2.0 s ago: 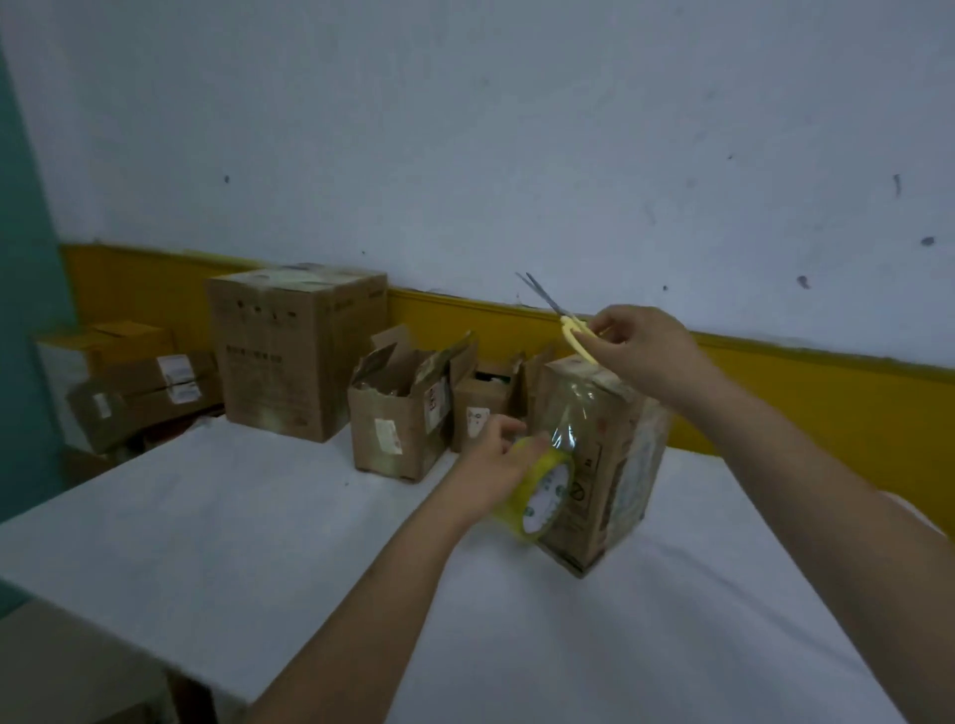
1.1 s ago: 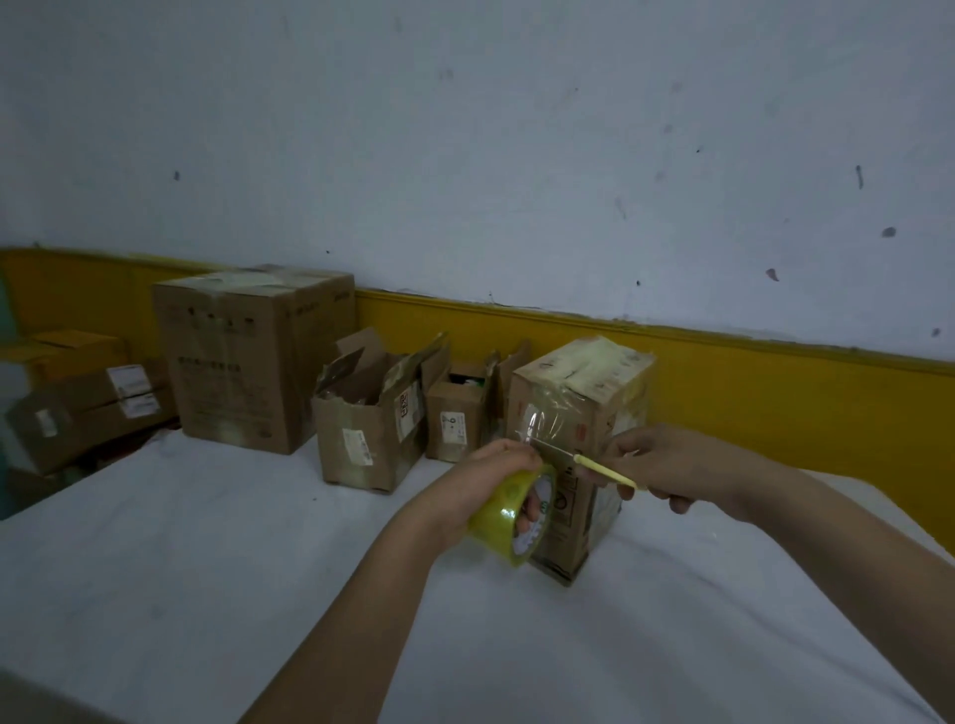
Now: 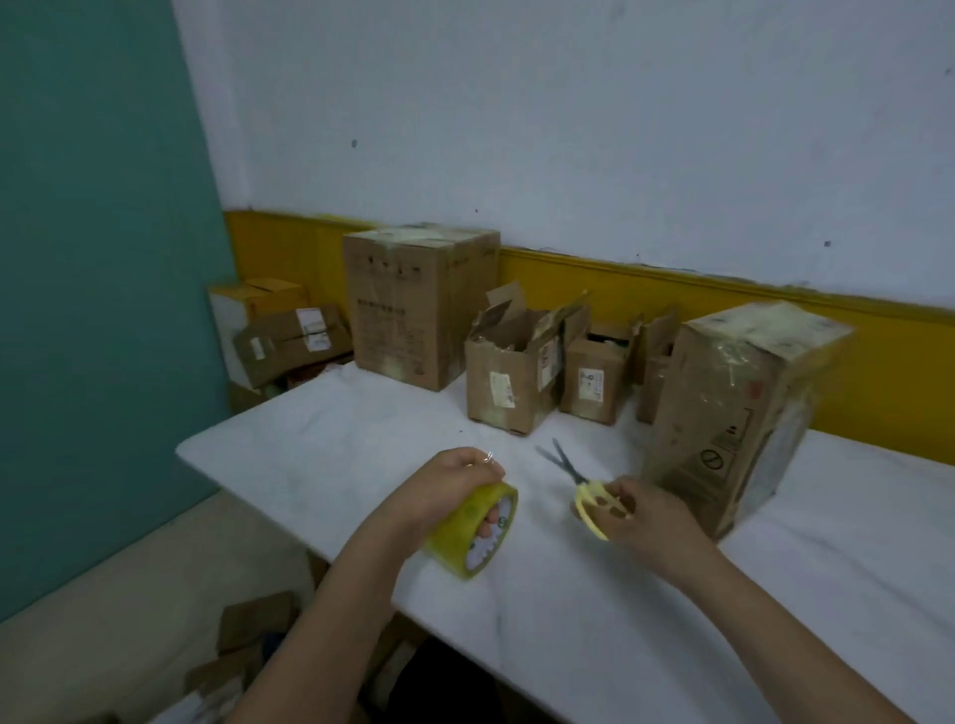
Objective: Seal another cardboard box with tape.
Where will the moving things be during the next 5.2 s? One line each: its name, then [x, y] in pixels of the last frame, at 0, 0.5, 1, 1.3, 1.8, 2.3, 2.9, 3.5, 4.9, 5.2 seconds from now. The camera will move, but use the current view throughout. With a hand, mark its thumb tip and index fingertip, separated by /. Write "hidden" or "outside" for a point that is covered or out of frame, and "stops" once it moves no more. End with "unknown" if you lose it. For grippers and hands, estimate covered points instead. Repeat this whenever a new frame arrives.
taped brown cardboard box with black print: [746, 418] [746, 418] [746, 418] [746, 418] [746, 418] [746, 418] [722, 437] [765, 438] [902, 413] [886, 425]
roll of yellowish clear tape: [475, 528] [427, 539] [347, 676] [360, 679] [379, 672] stops
yellow-handled scissors: [583, 488] [564, 518] stops
left hand: [503, 469]/[504, 478] [451, 484]/[458, 482] [402, 564]/[377, 513] [399, 578]/[373, 531] [403, 555]/[364, 505] [437, 476]/[442, 446] [707, 329]/[725, 317] [741, 343]/[744, 320] [927, 424]/[904, 294] [900, 429]/[917, 346]
right hand: [575, 499]/[602, 516] [446, 461]/[460, 455] [402, 527]/[422, 541] [398, 546]/[420, 556] [407, 537]/[425, 499] [477, 501]/[455, 474] [719, 351]/[733, 328] [919, 304]/[886, 305] outside outside

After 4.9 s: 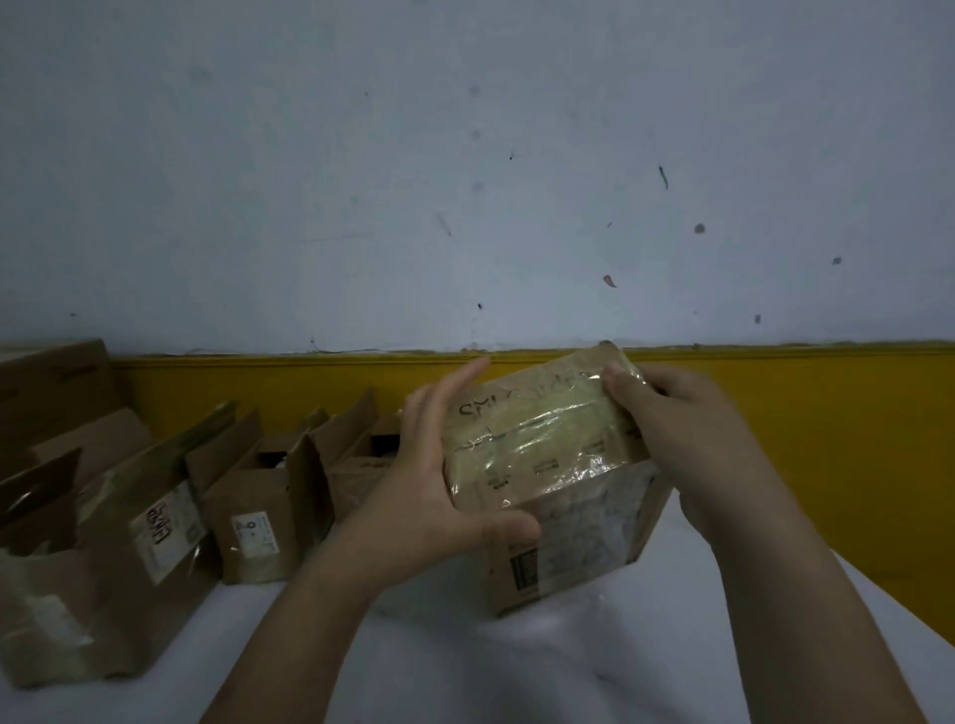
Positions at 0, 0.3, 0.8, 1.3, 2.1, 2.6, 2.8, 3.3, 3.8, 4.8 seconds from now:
taped brown cardboard box with black print: [555, 478] [549, 493] [457, 608] [441, 589] [441, 589] [441, 589] [441, 589] [441, 589] [441, 589] [567, 587]
roll of yellowish clear tape: hidden hidden hidden hidden hidden hidden [51, 369] hidden hidden [419, 560]
left hand: [543, 533]/[494, 363] [534, 531]/[524, 418] [455, 525]/[415, 421] unknown
right hand: [603, 362]/[587, 393] [599, 374]/[585, 410] [500, 393]/[493, 402] outside outside outside [295, 378]/[291, 366] unknown

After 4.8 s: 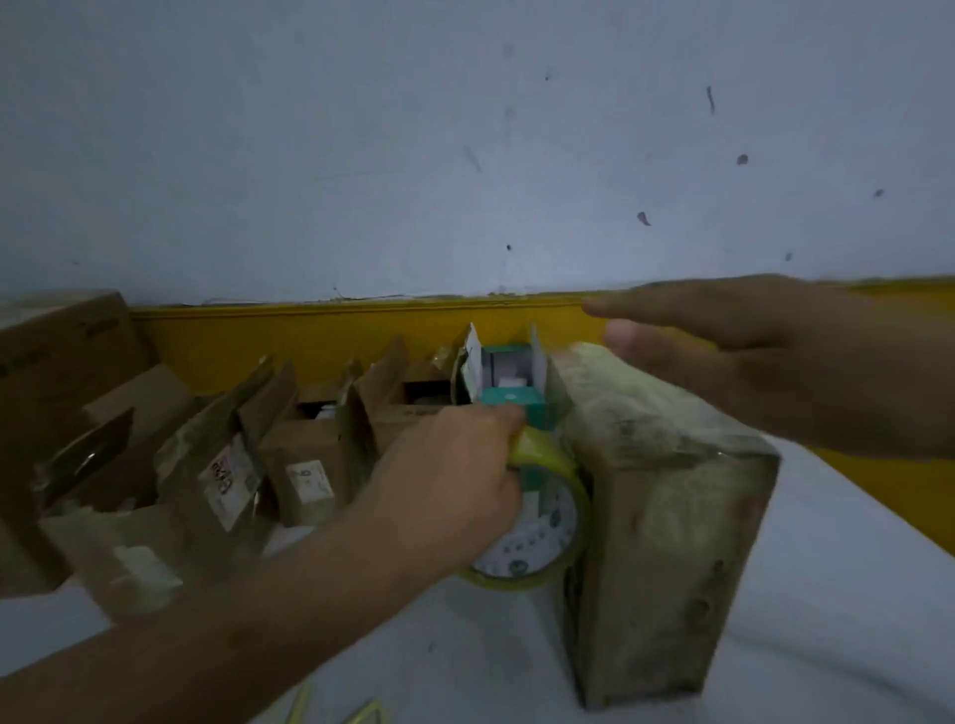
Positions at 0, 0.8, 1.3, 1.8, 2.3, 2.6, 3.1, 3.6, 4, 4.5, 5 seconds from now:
taped brown cardboard box with black print: [657, 530] [698, 515] [776, 483] [774, 545] [765, 544] [752, 534] [790, 533] [790, 527] [799, 513] [772, 482] [785, 481]
roll of yellowish clear tape: [519, 511] [650, 532] [749, 516] [709, 508] [683, 519] [630, 602] [645, 614] [661, 604] [659, 547] [727, 329] [758, 345]
left hand: [507, 452]/[528, 433] [621, 493]/[659, 386] [720, 499]/[814, 432] [734, 461]/[813, 478] [671, 473]/[778, 456] [629, 549]/[719, 496] [723, 604]/[688, 487] [689, 600]/[632, 533] [665, 553]/[622, 529] [709, 357]/[706, 356] [705, 331]/[706, 323]
right hand: [607, 315]/[560, 281] [649, 425]/[635, 341] [853, 400]/[813, 360] [879, 450]/[849, 415] [787, 441]/[793, 414] [788, 443]/[795, 414] [700, 514]/[700, 441] [685, 521]/[690, 440] [702, 470]/[711, 396] [800, 350]/[777, 357] [843, 337]/[838, 363]

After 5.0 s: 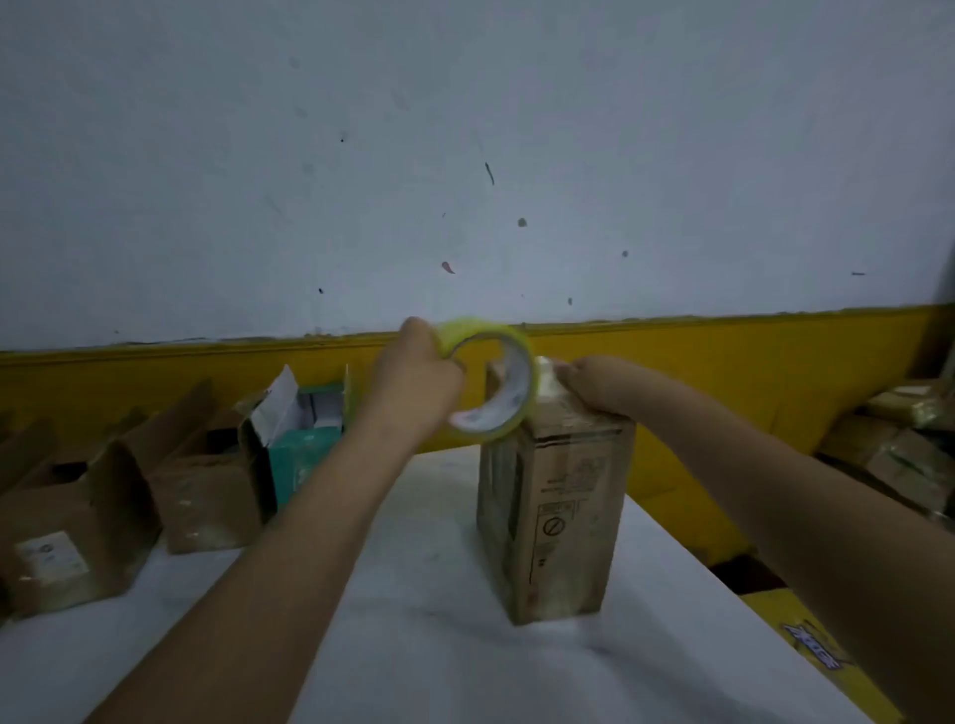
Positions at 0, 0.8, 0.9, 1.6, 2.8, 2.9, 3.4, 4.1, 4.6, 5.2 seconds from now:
taped brown cardboard box with black print: [552, 490] [507, 505] [496, 560] [486, 583] [478, 557] [476, 557] [513, 561] [508, 528] [538, 501] [520, 500]
roll of yellowish clear tape: [480, 379] [490, 418] [510, 479] [457, 557] [202, 678] [202, 673] [243, 646] [286, 528] [361, 546] outside
left hand: [442, 369]/[443, 362] [478, 401]/[478, 380] [515, 460]/[513, 432] [489, 501]/[503, 440] [295, 601]/[325, 533] [297, 594]/[310, 541] [300, 569]/[309, 582] [382, 425]/[394, 440] [352, 445]/[372, 442] [340, 554]/[316, 477]
right hand: [562, 368]/[568, 389] [560, 386]/[549, 428] [565, 451]/[548, 486] [545, 475]/[550, 455] [355, 646]/[342, 530] [343, 643]/[338, 537] [363, 555]/[413, 493] [463, 387]/[460, 421] [573, 393]/[563, 417] [497, 417]/[495, 383]

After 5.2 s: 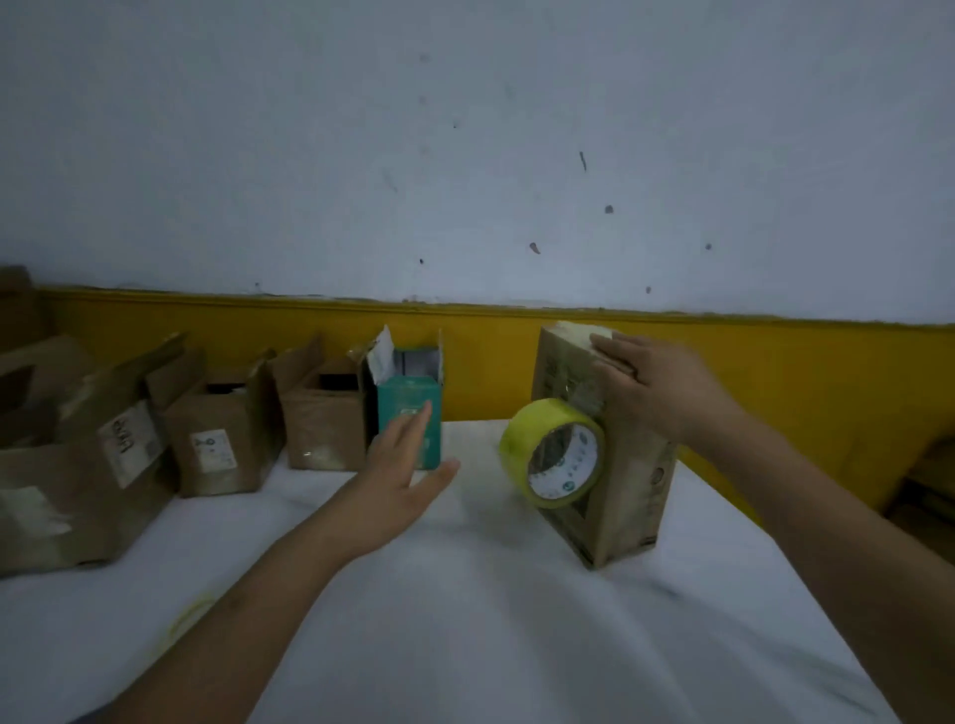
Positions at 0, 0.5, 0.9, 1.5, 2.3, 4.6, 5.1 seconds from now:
taped brown cardboard box with black print: [604, 445] [452, 479] [395, 455] [441, 494] [391, 515] stops
yellow-handled scissors: [187, 622] [187, 622] [187, 622] [177, 676] [252, 681] [534, 525] [479, 511]
left hand: [456, 458]/[429, 403] [418, 425]/[408, 383] [426, 347]/[416, 336] [221, 669]/[174, 602] [238, 669]/[254, 642] unknown
right hand: [595, 361]/[591, 337] [501, 363]/[461, 347] [461, 380]/[455, 321] [501, 459]/[505, 455] [282, 681]/[283, 620] [541, 488]/[485, 589] [485, 469]/[421, 552]

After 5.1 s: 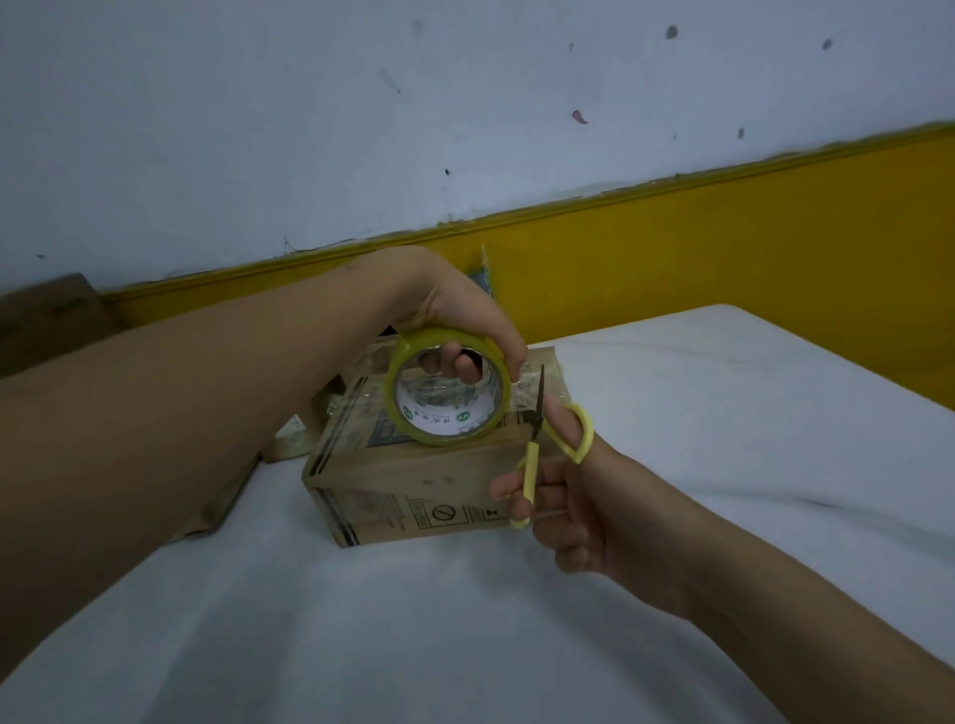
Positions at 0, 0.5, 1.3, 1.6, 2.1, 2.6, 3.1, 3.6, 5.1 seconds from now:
taped brown cardboard box with black print: [433, 451] [433, 451] [433, 451] [433, 451] [433, 451] [433, 451] [433, 451] [449, 441] [727, 296]
roll of yellowish clear tape: hidden [430, 389] [353, 418] outside outside outside outside hidden hidden
yellow-handled scissors: [542, 440] [527, 447] [671, 473] stops
right hand: [545, 389]/[484, 495] [506, 410]/[481, 480] [470, 315]/[499, 336] [126, 480]/[167, 502] outside outside outside/[38, 647] [523, 395]/[518, 378] [793, 321]/[842, 278]

